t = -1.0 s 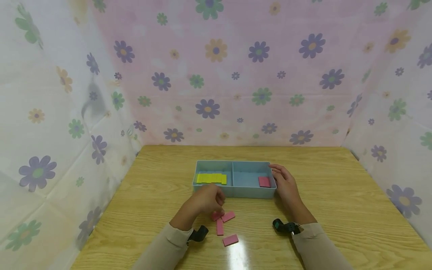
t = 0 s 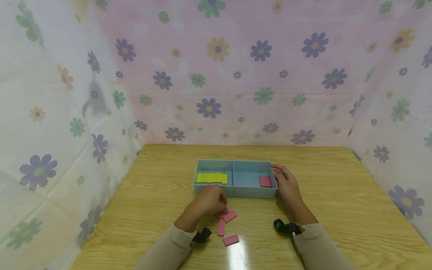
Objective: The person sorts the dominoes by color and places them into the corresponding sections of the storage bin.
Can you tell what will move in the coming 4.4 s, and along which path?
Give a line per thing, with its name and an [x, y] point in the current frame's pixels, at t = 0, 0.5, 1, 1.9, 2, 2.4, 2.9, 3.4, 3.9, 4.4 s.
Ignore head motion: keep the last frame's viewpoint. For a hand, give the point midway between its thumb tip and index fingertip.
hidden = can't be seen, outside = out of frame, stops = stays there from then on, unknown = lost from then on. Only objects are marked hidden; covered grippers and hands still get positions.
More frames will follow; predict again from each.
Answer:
pink domino: [223, 214] [227, 212] [227, 212] [231, 211] [232, 211] [237, 204] [242, 193] [246, 180] [253, 173] [255, 170]
left hand: [230, 211] [231, 215] [231, 215] [236, 210] [236, 209] [242, 204] [247, 190] [252, 178] [257, 172] [259, 169]

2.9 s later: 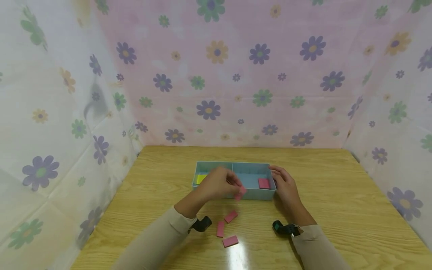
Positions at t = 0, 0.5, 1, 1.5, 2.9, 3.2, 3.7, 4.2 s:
pink domino: [241, 194] [245, 181] [252, 175] [254, 171] [254, 179] [254, 184] stops
left hand: [246, 191] [251, 179] [256, 173] [258, 170] [261, 173] [259, 170] [267, 168] [266, 167]

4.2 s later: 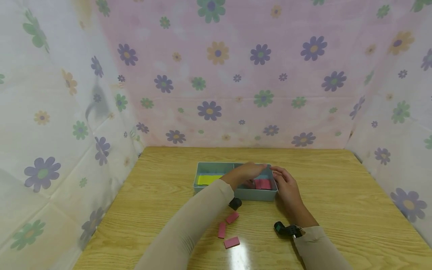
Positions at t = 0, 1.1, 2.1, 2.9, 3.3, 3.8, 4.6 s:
left hand: [268, 168] [259, 164] [238, 171] [234, 185] [240, 202] [240, 212] [238, 217]

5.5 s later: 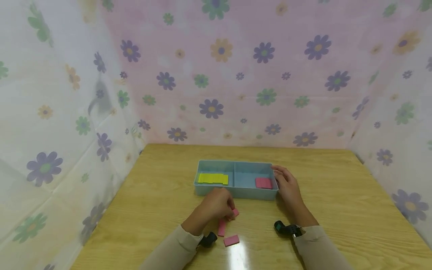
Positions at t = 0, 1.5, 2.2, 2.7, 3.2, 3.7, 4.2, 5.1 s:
pink domino: [234, 214] [244, 197] [248, 185] [251, 178] [255, 173] [253, 172] [253, 173] [253, 177]
left hand: [239, 217] [249, 198] [252, 184] [256, 178] [260, 173] [258, 171] [257, 174] [259, 176]

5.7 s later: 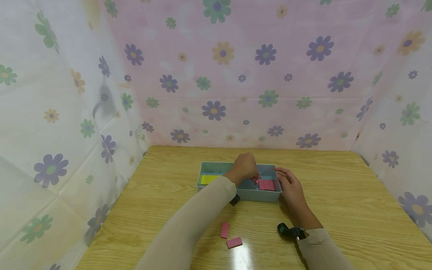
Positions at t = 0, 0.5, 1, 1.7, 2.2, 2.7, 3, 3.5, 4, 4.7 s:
left hand: [263, 177] [258, 174] [270, 169] [269, 178] [268, 184] [268, 180] [263, 175] [247, 182] [235, 204] [230, 224]

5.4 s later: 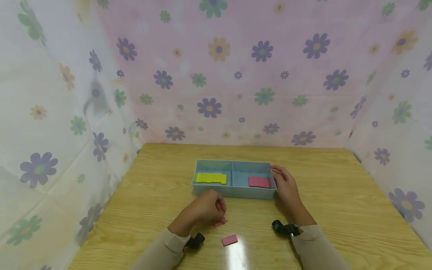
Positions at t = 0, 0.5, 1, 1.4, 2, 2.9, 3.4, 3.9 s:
pink domino: [220, 222] [223, 218] [224, 217] [223, 217] [224, 215] [235, 199] [235, 191] [238, 180]
left hand: [228, 218] [230, 216] [229, 220] [229, 219] [230, 216] [240, 198] [241, 188] [243, 178]

